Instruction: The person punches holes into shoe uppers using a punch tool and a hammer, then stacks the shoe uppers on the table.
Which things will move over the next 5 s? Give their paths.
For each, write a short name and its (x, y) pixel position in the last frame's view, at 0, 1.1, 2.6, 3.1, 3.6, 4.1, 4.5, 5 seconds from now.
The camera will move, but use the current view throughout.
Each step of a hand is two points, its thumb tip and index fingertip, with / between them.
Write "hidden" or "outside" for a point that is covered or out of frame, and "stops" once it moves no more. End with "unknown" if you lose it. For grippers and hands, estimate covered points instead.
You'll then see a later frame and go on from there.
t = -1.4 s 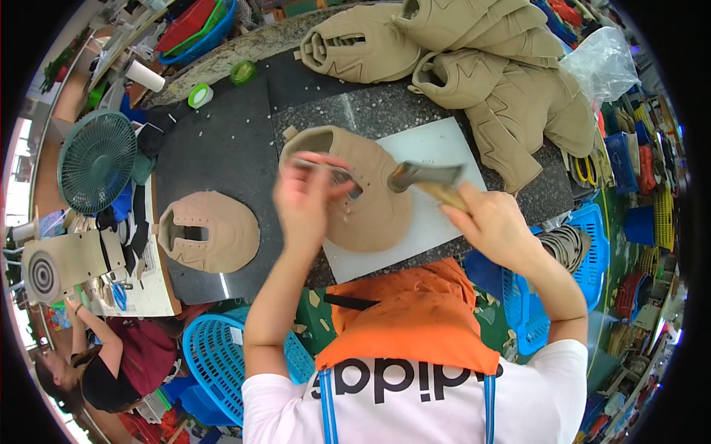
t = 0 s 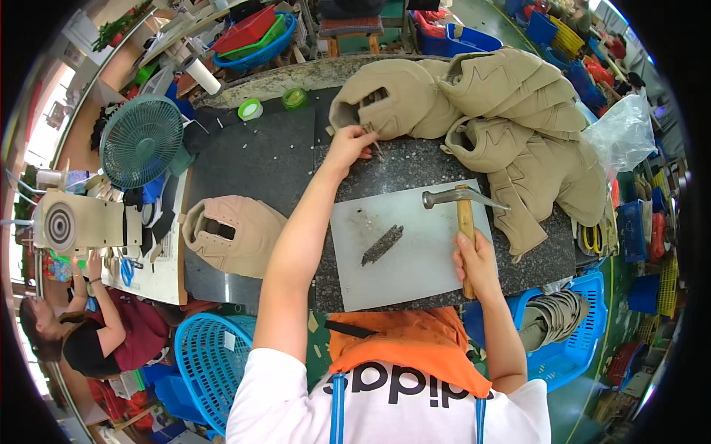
claw hammer with wooden handle: (465, 224) (406, 250) (423, 265) (419, 248) (421, 258) (431, 257) (399, 211) (469, 132)
metal hole punch: (372, 142) (344, 204) (343, 219) (366, 230) (370, 237) (372, 249) (331, 206) (348, 208)
beige shoe upper: (387, 100) (375, 228) (375, 237) stops
left hand: (374, 134)/(373, 141) (352, 208)/(351, 203) (352, 223)/(354, 215) (361, 234)/(364, 231) (365, 239)/(366, 234) (372, 252)/(372, 245) (343, 209)/(344, 202) (353, 211)/(355, 205)
right hand: (460, 237)/(456, 245) (414, 266)/(422, 252) (431, 281)/(446, 268) (435, 271)/(442, 254) (433, 279)/(448, 264) (448, 280)/(456, 263) (410, 231)/(423, 219) (443, 191)/(458, 188)

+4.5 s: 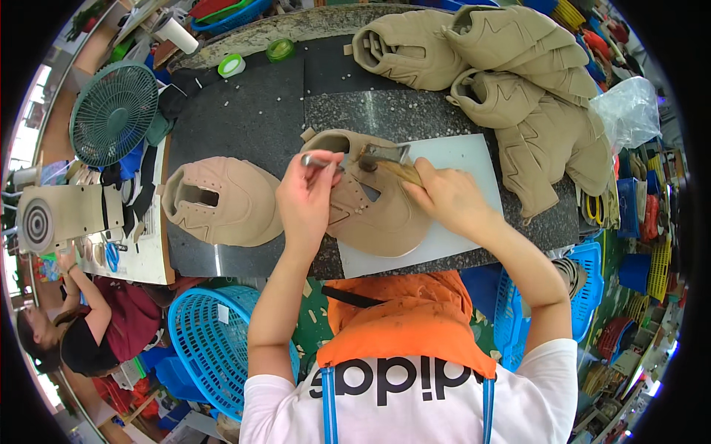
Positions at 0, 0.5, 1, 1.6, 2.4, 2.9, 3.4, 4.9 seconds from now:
claw hammer with wooden handle: (396, 165) (483, 76) (409, 183) (429, 166) (628, 118) (566, 129) (438, 213) (444, 208)
metal hole punch: (320, 163) (338, 165) (335, 161) (335, 162) (356, 164) (354, 172) (364, 169) (308, 189)
beige shoe upper: (372, 198) (372, 198) (372, 198) (372, 198) (372, 198) (372, 198) (372, 198) (350, 194)
left hand: (334, 165)/(335, 157) (344, 167)/(346, 160) (342, 162)/(346, 153) (347, 166)/(349, 160) (355, 167)/(359, 159) (361, 172)/(364, 166) (366, 170)/(371, 163) (311, 199)/(309, 195)
right hand: (409, 187)/(423, 174) (456, 139)/(470, 138) (419, 206)/(434, 196) (446, 192)/(453, 174) (559, 156)/(556, 142) (550, 169)/(541, 163) (447, 233)/(464, 222) (447, 230)/(456, 221)

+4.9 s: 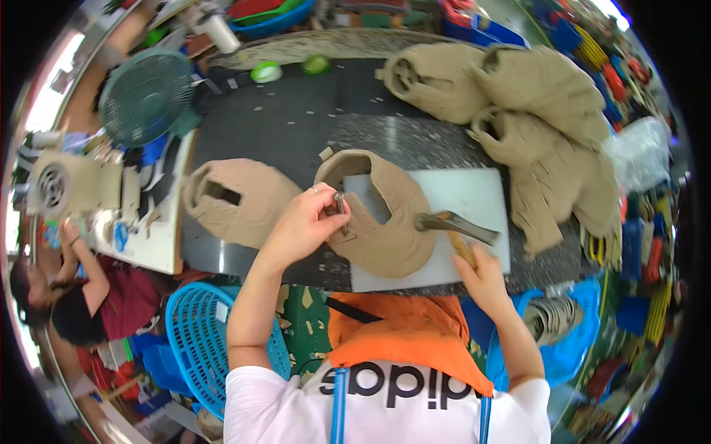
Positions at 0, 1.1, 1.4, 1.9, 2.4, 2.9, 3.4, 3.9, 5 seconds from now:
claw hammer with wooden handle: (459, 239) (484, 235) (445, 242) (423, 230) (430, 186) (454, 198) (558, 188) (546, 197) (422, 191)
metal hole punch: (338, 202) (398, 112) (364, 196) (362, 172) (380, 186) (384, 191) (381, 189) (380, 196) (366, 167)
beige shoe upper: (375, 213) (267, 194) stops
beige shoe upper: (435, 81) (433, 95) (406, 210) stops
left hand: (339, 212)/(337, 208) (402, 111)/(389, 119) (361, 213)/(348, 205) (369, 179)/(369, 173) (379, 190)/(379, 181) (374, 191)/(376, 186) (380, 198)/(383, 189) (382, 204)/(384, 199) (370, 168)/(372, 163)
right hand: (459, 259)/(468, 253) (473, 254)/(471, 258) (445, 261)/(453, 250) (426, 252)/(436, 238) (454, 218)/(462, 200) (451, 233)/(461, 219) (493, 227)/(504, 209) (480, 242)/(490, 224) (430, 214)/(444, 205)

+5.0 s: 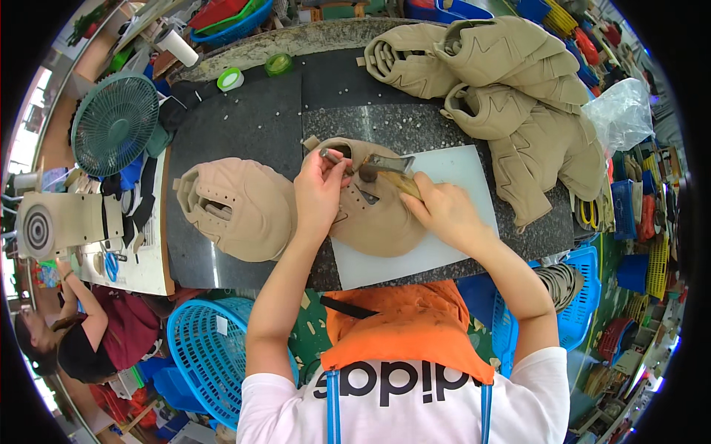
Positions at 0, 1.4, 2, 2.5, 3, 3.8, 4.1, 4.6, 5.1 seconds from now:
claw hammer with wooden handle: (397, 176) (412, 180) (419, 182) (433, 190) (436, 195) (428, 218) (434, 192) (402, 189) (430, 162)
metal hole punch: (336, 160) (363, 181) (365, 185) (379, 189) (376, 188) (318, 177) (322, 181) (329, 171) (338, 175)
left hand: (340, 161)/(341, 156) (357, 175)/(358, 170) (361, 182)/(365, 175) (373, 188)/(374, 182) (375, 195)/(379, 189) (325, 181)/(325, 175) (333, 187)/(333, 178) (335, 173)/(338, 166) (345, 184)/(349, 174)
right hand: (407, 198)/(421, 187) (438, 199)/(450, 188) (442, 209)/(449, 191) (469, 219)/(480, 204) (460, 222)/(473, 207) (429, 236)/(443, 227) (441, 214)/(454, 203) (412, 210)/(426, 200) (437, 191)/(450, 177)

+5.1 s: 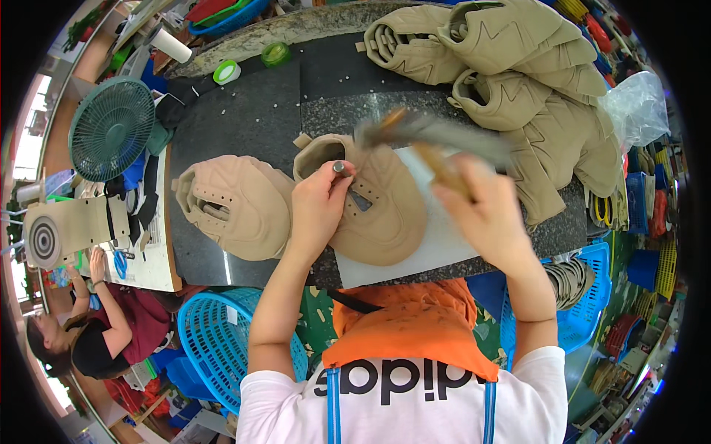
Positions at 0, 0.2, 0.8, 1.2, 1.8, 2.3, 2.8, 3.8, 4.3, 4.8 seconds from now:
claw hammer with wooden handle: (435, 155) (416, 185) (487, 190) (463, 190) (420, 197) (420, 197) (420, 197) (420, 197) (422, 204) (500, 204)
metal hole punch: (339, 169) (353, 169) (183, 205) (206, 221) (219, 220) (186, 260) (396, 213) (383, 203) (486, 51) (273, 219)
beige shoe upper: (369, 202) (369, 202) (231, 187) (244, 197) (249, 193) (263, 224) hidden hidden hidden hidden
stack of beige shoe uppers: (239, 211) (239, 211) (239, 211) (239, 211) (248, 210) (283, 235) (561, 364) hidden hidden hidden
beige shoe upper: (482, 36) (482, 36) (482, 36) (482, 36) (482, 36) (482, 36) (482, 36) (482, 36) (507, 27) (333, 208)
left hand: (346, 178)/(350, 167) (352, 176)/(354, 166) (198, 220)/(193, 211) (213, 230)/(211, 226) (225, 227)/(222, 222) (198, 252)/(186, 227) (400, 216)/(402, 212) (384, 206)/(386, 196) (486, 36)/(482, 35) (277, 226)/(276, 219)
right hand: (442, 190)/(456, 174) (428, 215)/(449, 201) (476, 209)/(472, 217) (458, 215)/(463, 211) (271, 155)/(289, 136) (257, 226)/(238, 166) (559, 350)/(573, 341) (539, 256)/(536, 260) (462, 243)/(473, 218) (492, 230)/(494, 220)

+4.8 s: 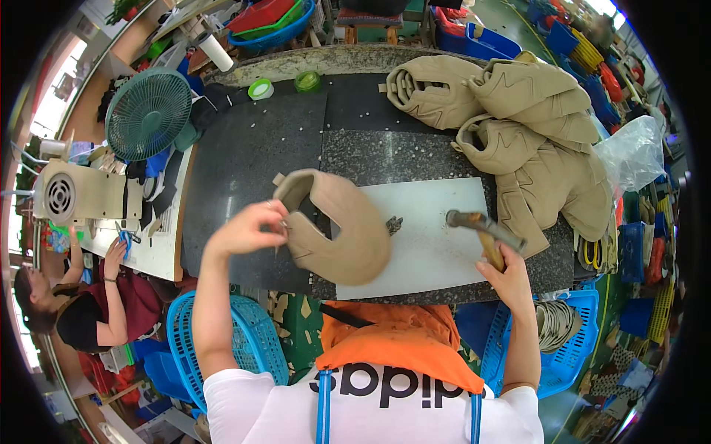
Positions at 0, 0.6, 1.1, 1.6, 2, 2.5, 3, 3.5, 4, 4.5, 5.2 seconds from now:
claw hammer with wooden handle: (489, 241) (409, 232) (393, 232) (405, 222) (407, 218) (474, 171) (429, 207) (583, 166) (435, 248) (423, 199) (410, 176)
metal hole punch: (282, 229) (356, 179) (328, 184) (337, 185) (342, 193) (359, 197) (367, 205) (352, 206) (358, 210) (370, 228) (345, 184)
beige shoe upper: (337, 226) (382, 202) (372, 216) stops
left hand: (284, 235)/(284, 229) (356, 189)/(353, 183) (332, 186)/(334, 182) (345, 193)/(345, 186) (348, 197)/(349, 189) (352, 202)/(356, 199) (356, 207)/(361, 201) (358, 210)/(361, 204) (362, 214)/(365, 206) (369, 230)/(371, 223) (355, 189)/(354, 186)
right hand: (478, 261)/(481, 253) (420, 251)/(427, 244) (401, 246)/(414, 236) (411, 240)/(421, 231) (418, 237)/(430, 220) (431, 214)/(447, 200) (420, 241)/(435, 224) (526, 208)/(515, 195) (436, 266)/(450, 257) (425, 225)/(441, 215) (417, 204)/(432, 195)

